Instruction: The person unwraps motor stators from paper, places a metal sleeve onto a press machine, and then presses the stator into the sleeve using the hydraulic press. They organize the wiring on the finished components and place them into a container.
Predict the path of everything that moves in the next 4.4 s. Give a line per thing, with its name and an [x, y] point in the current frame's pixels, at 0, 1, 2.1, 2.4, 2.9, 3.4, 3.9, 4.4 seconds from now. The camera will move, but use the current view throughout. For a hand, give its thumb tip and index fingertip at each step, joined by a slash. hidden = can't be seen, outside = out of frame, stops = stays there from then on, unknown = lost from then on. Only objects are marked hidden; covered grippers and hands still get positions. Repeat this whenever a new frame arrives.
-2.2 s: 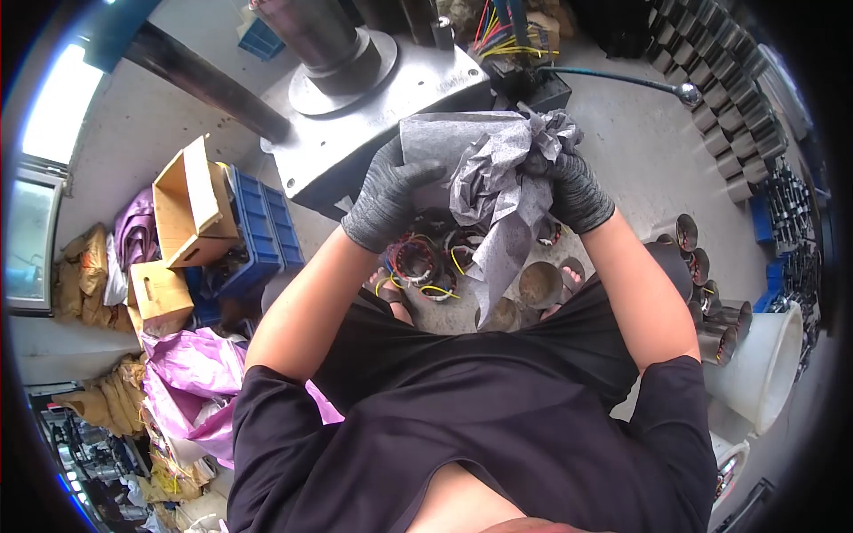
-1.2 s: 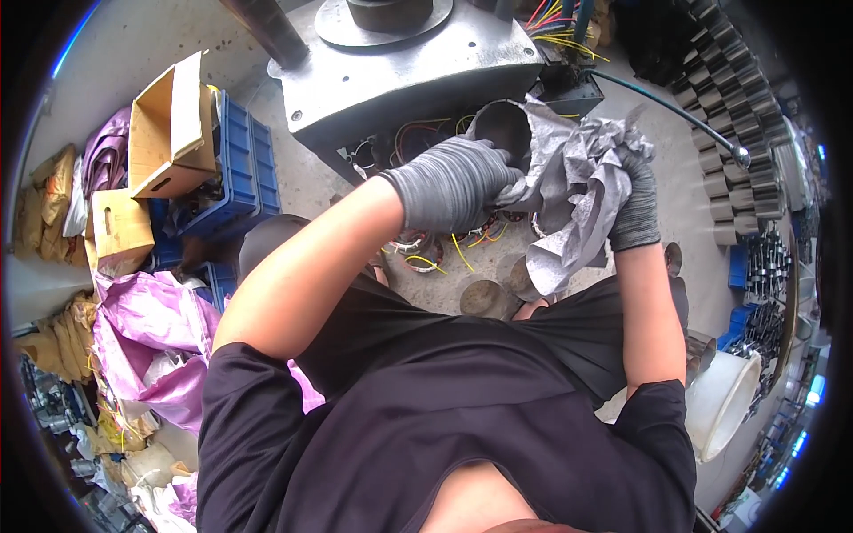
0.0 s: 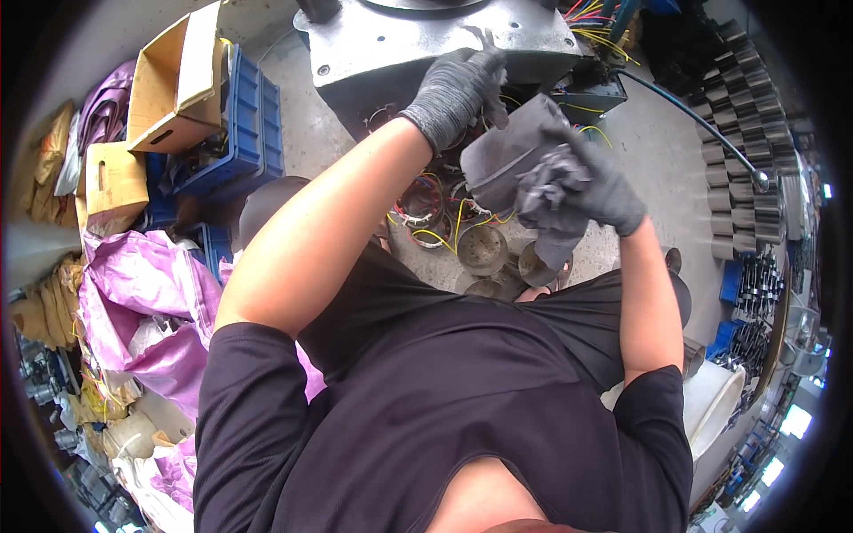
crumpled gray wrapping paper: [549, 187] [635, 147] [598, 121] [598, 140] [609, 171] [632, 177] [653, 168] [633, 190]
steel sleeve: hidden hidden [263, 229] [250, 68] [562, 106] [573, 105] [587, 95] [551, 171]
left hand: [503, 59]/[503, 72] [293, 47]/[301, 57] [235, 219]/[228, 215] [223, 92]/[215, 69] [547, 100]/[550, 70] [578, 153]/[568, 134] [520, 126]/[529, 98] [511, 58]/[498, 53]
right hand: [551, 185]/[545, 130] [673, 132]/[684, 110] [634, 103]/[611, 90] [638, 115]/[611, 93] [652, 140]/[615, 107] [662, 143]/[643, 118] [652, 149]/[647, 132] [661, 161]/[635, 136]

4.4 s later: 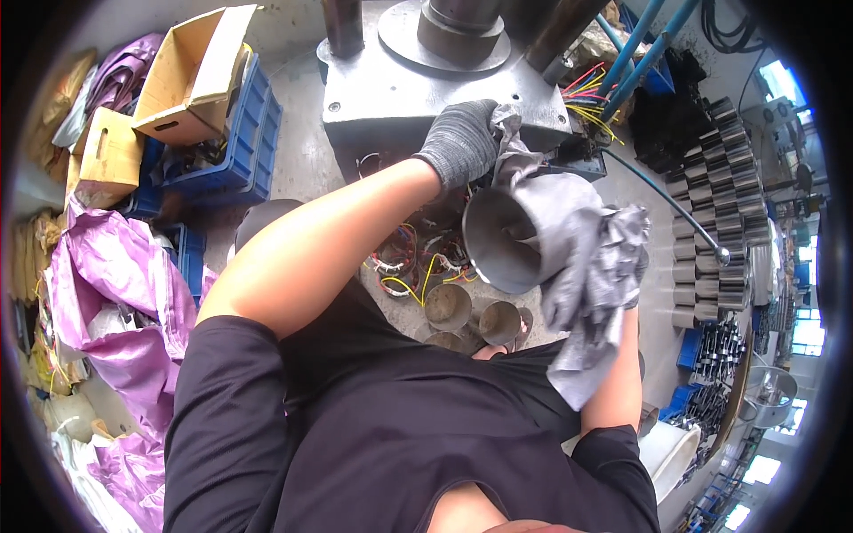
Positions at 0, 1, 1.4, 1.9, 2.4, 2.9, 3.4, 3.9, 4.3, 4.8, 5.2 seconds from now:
crumpled gray wrapping paper: [597, 260] [522, 251] [568, 225] hidden [98, 330] [136, 387] [118, 367] hidden hidden hidden hidden
steel sleeve: [522, 237] [482, 289] [482, 289] [482, 289] [482, 289] [482, 289] [486, 279] [492, 278] [500, 255] [562, 202] [561, 186]
purple woven sack: [120, 296] [120, 296] [120, 296] [120, 296] [116, 324] [117, 351] [119, 344] [73, 389] stops
left hand: [504, 128]/[493, 121] [520, 201]/[509, 177] [555, 277]/[589, 228] [310, 20]/[357, 16] [74, 319]/[81, 299] [127, 385]/[129, 385] [92, 339]/[91, 338] [288, 98]/[295, 92] [465, 207]/[480, 186] [486, 203]/[491, 178] [490, 190]/[485, 169]
right hand: [627, 234]/[605, 210] [528, 262]/[526, 219] [570, 220]/[594, 173] [596, 187]/[607, 154] [539, 217]/[529, 192] [511, 249]/[503, 236] [498, 260]/[499, 245] [501, 277]/[497, 276] [493, 251]/[487, 234] [529, 220]/[537, 210] [709, 241]/[731, 235]

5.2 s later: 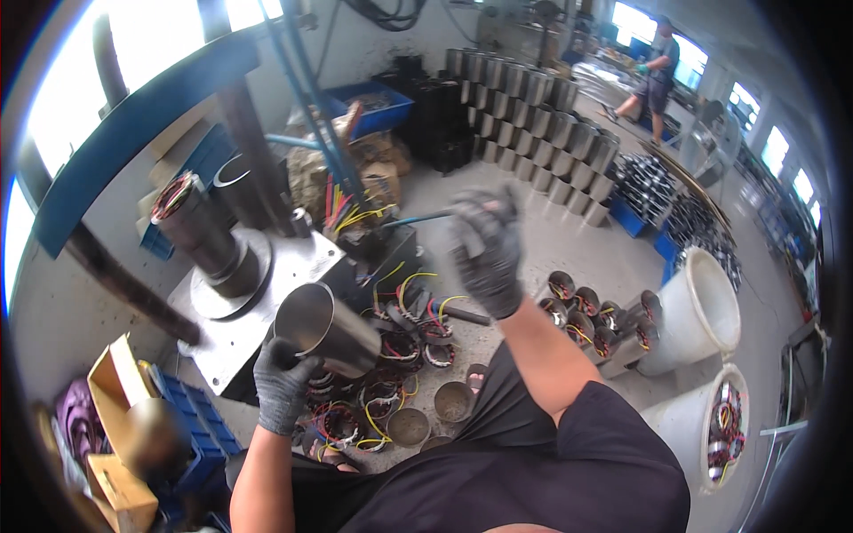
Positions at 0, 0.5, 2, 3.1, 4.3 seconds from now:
steel sleeve: [328, 330] [229, 303] [169, 167] stops
blue press lever with ball knob: [426, 217] [427, 202] [397, 194] [427, 192] [424, 222]
left hand: [318, 359]/[305, 351] [224, 341]/[219, 346] [163, 164]/[147, 151] [155, 141]/[138, 156] [243, 285]/[213, 267]
right hand: [451, 230]/[452, 207] [458, 180]/[472, 148] [403, 147]/[423, 95] [441, 129]/[439, 126] [468, 242]/[455, 237]

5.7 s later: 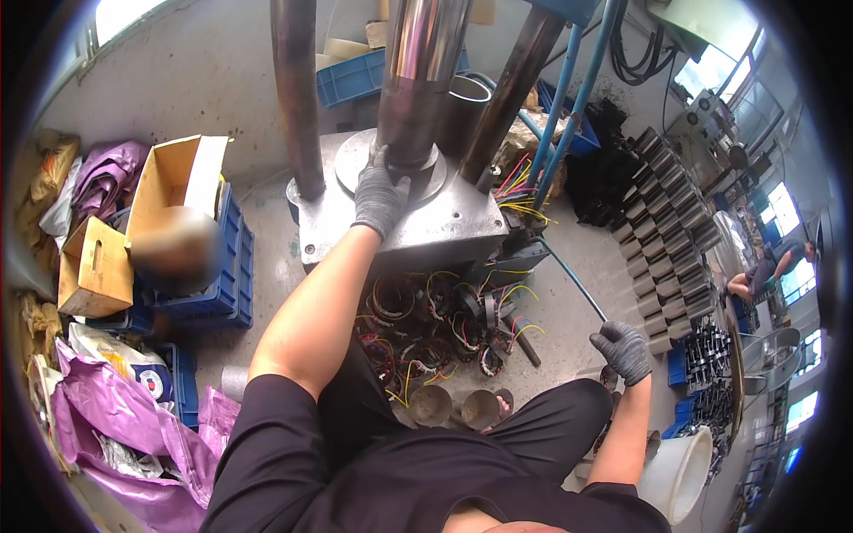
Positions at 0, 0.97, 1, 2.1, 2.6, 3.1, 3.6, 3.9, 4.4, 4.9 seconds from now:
blue press lever with ball knob: [576, 281] [584, 262] [590, 259] [577, 268] [576, 274] [578, 276] [576, 276] [576, 274] stops
right hand: [593, 339]/[604, 340] [626, 290]/[623, 274] [634, 272]/[632, 253] [612, 320]/[606, 311] [599, 331]/[609, 332] [602, 328]/[611, 330] [602, 332]/[605, 329] [608, 338]/[602, 323] [618, 318]/[610, 313] [616, 320]/[607, 318]

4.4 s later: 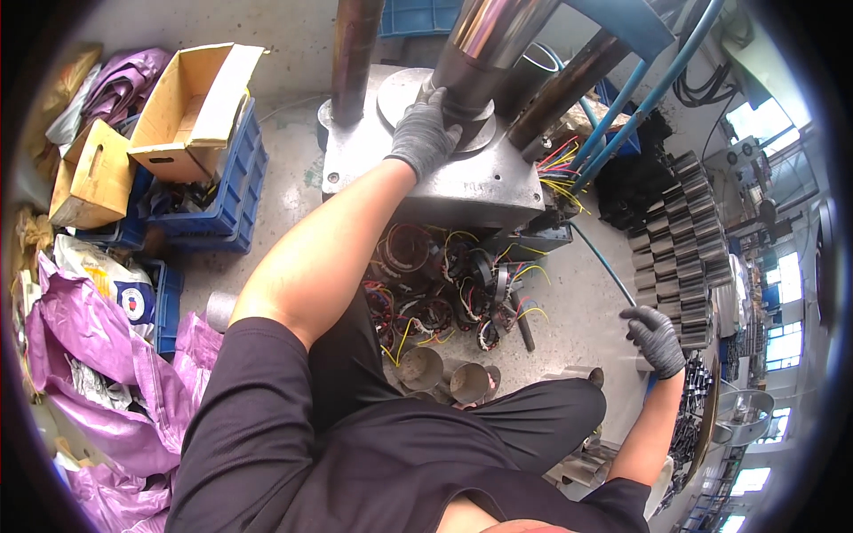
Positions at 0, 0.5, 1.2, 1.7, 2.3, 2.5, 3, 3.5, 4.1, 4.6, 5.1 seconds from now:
blue press lever with ball knob: [605, 264] [605, 265] [604, 266] [606, 262] [604, 261] [606, 258] [637, 230] [639, 212] [636, 212] [640, 216] [631, 247]
left hand: [453, 127]/[439, 90] [453, 127]/[438, 90] [454, 126]/[438, 89] [455, 126]/[439, 89] [450, 128]/[435, 93] [456, 126]/[441, 89] [437, 145]/[428, 105] [401, 163]/[396, 141] [405, 163]/[398, 150] [469, 193]/[470, 170] [498, 183]/[495, 158]
right hand: [632, 327]/[625, 319] [630, 328]/[621, 323] [628, 335]/[618, 327] [642, 318]/[633, 308] [637, 322]/[627, 312] [647, 313]/[638, 301] [703, 208]/[714, 187] [699, 159]/[704, 174] [693, 173]/[698, 182] [697, 182]/[701, 189] [686, 248]/[698, 233]

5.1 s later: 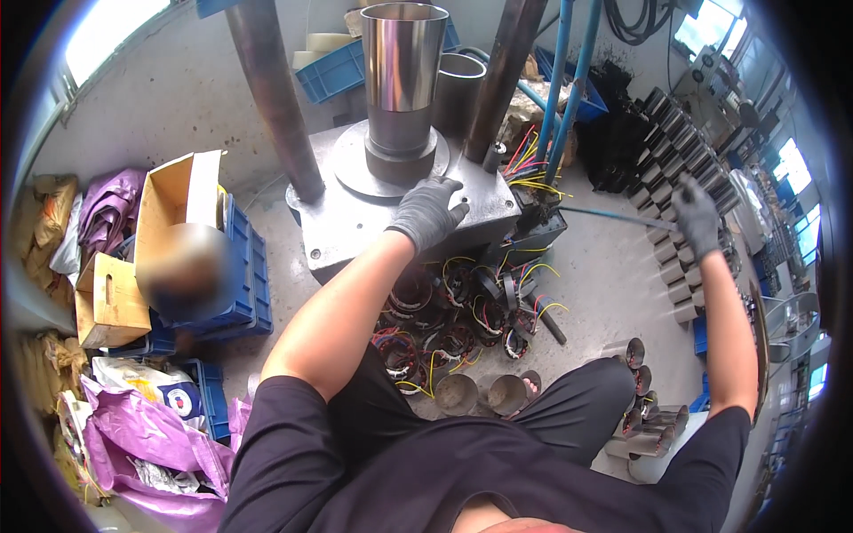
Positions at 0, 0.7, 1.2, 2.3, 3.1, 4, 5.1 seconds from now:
steel sleeve: [403, 60] [395, 69] [502, 161] [515, 245] [585, 328] [652, 397] [678, 396]
blue press lever with ball knob: [620, 216] [648, 251] stops
motor stator with copper windings: hidden hidden hidden hidden hidden [656, 397] [679, 395]
cylindrical steel press die: [401, 144] [394, 145] [428, 127] [454, 173] [474, 206] [411, 185] [443, 198]
left hand: [465, 206]/[456, 184] [402, 144]/[415, 152] [431, 149]/[440, 156] [478, 154]/[458, 147] [473, 146]/[449, 136] [418, 120]/[396, 120] [422, 141]/[420, 130]
right hand: [674, 196]/[681, 176] [356, 43]/[368, 26] [483, 212]/[474, 195] [518, 246]/[506, 235] [586, 335]/[577, 309] [634, 389]/[633, 388] [643, 329]/[649, 321]

